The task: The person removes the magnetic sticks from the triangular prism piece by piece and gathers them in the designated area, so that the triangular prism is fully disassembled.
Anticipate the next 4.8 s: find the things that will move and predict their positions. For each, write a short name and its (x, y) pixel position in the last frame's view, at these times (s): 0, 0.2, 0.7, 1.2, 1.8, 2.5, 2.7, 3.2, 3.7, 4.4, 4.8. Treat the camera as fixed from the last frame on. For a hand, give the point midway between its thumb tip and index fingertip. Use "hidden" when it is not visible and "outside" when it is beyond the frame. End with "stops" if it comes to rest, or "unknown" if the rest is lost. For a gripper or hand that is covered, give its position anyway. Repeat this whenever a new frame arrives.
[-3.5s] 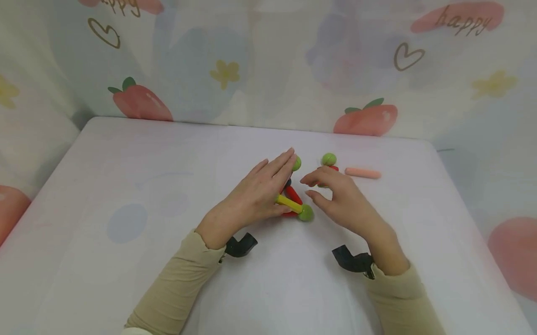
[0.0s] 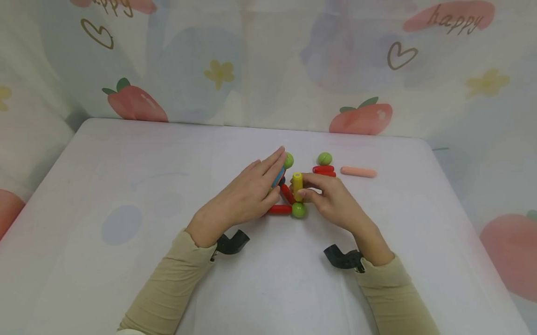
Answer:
long yellow magnetic stick: (298, 187) (303, 181) (311, 175) (329, 176) (348, 175) (355, 174) (356, 175) (355, 176) (353, 177) (360, 177) (360, 177)
right hand: (303, 191) (308, 185) (318, 181) (335, 180) (355, 178) (364, 178) (365, 178) (364, 178) (362, 178) (323, 188) (302, 209)

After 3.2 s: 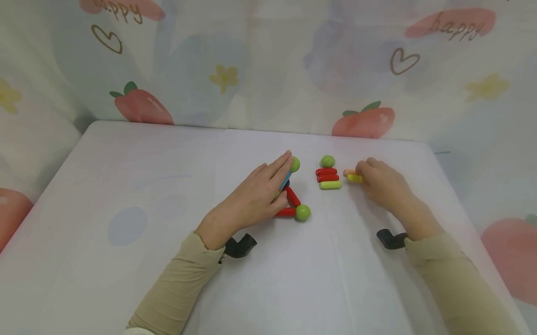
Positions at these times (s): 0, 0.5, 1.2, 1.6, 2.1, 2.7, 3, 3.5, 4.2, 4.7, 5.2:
green magnetic ball: hidden hidden hidden hidden (278, 197) (279, 198) (285, 211) (306, 194) (312, 189) stops
short red magnetic stick: hidden hidden hidden hidden (275, 215) (277, 214) (281, 225) (297, 208) (304, 207) stops
short blue magnetic stick: (286, 180) (286, 180) (286, 180) (286, 180) (280, 177) (281, 177) (279, 188) (284, 188) (291, 187) stops
left hand: (297, 175) (297, 174) (297, 175) (297, 175) (297, 172) (285, 168) (289, 171) (281, 188) (296, 194) stops
right hand: (367, 181) (364, 181) (325, 191) (305, 211) (310, 205) (290, 204) (289, 214) (310, 199) (312, 191) (313, 188) (313, 186)

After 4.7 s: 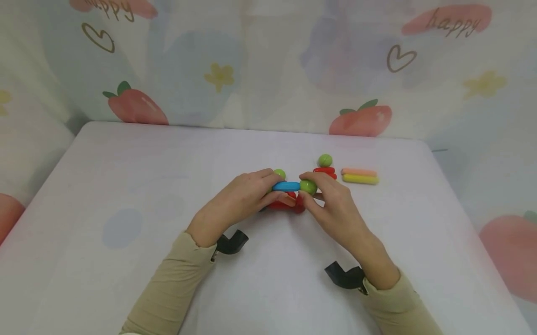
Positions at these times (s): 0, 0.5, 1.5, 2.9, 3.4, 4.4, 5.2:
green magnetic ball: (308, 187) (309, 185) (336, 175) (347, 158) (342, 154) (339, 160) (342, 160)
right hand: (309, 188) (310, 186) (338, 174) (351, 160) (347, 157) (344, 156) (335, 172)

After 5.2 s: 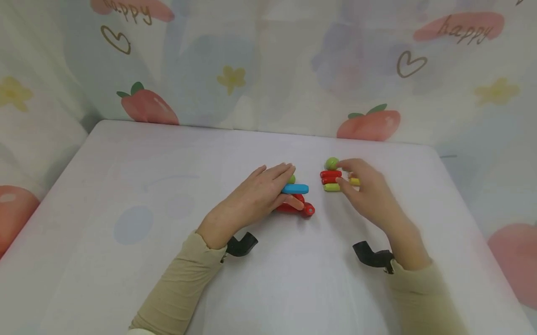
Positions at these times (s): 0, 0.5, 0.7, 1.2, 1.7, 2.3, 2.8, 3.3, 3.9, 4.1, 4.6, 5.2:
short red magnetic stick: (309, 210) (309, 210) (308, 211) (310, 208) (311, 205) (313, 200) (314, 198) (316, 196) (326, 192) (329, 191) (334, 189) (340, 193)
right hand: (344, 175) (321, 209) (317, 212) (315, 212) (316, 209) (318, 204) (319, 202) (321, 199) (332, 192) (336, 192) (339, 193) (342, 193)

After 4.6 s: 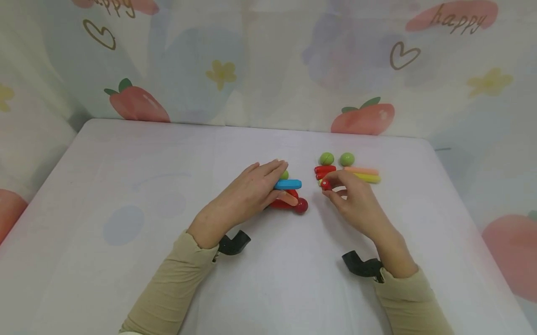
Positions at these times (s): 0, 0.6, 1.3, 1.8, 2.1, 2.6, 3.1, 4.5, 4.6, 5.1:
right hand: (333, 188) (336, 189) (339, 191) (345, 188) (343, 187) (341, 186) (330, 183) (294, 187) (294, 187) (305, 184)

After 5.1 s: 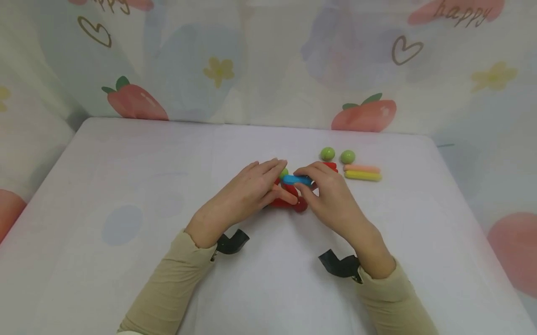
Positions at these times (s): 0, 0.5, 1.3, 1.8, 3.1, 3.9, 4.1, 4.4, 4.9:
short blue magnetic stick: (297, 181) (314, 178) (328, 181) (337, 181) (331, 202) (328, 194) (326, 195) (330, 196) (336, 198)
left hand: (294, 180) (294, 180) (295, 180) (295, 180) (292, 179) (293, 184) (294, 199) (290, 211) (264, 200)
right hand: (304, 183) (317, 180) (331, 184) (340, 183) (336, 204) (334, 195) (333, 192) (312, 191) (301, 201)

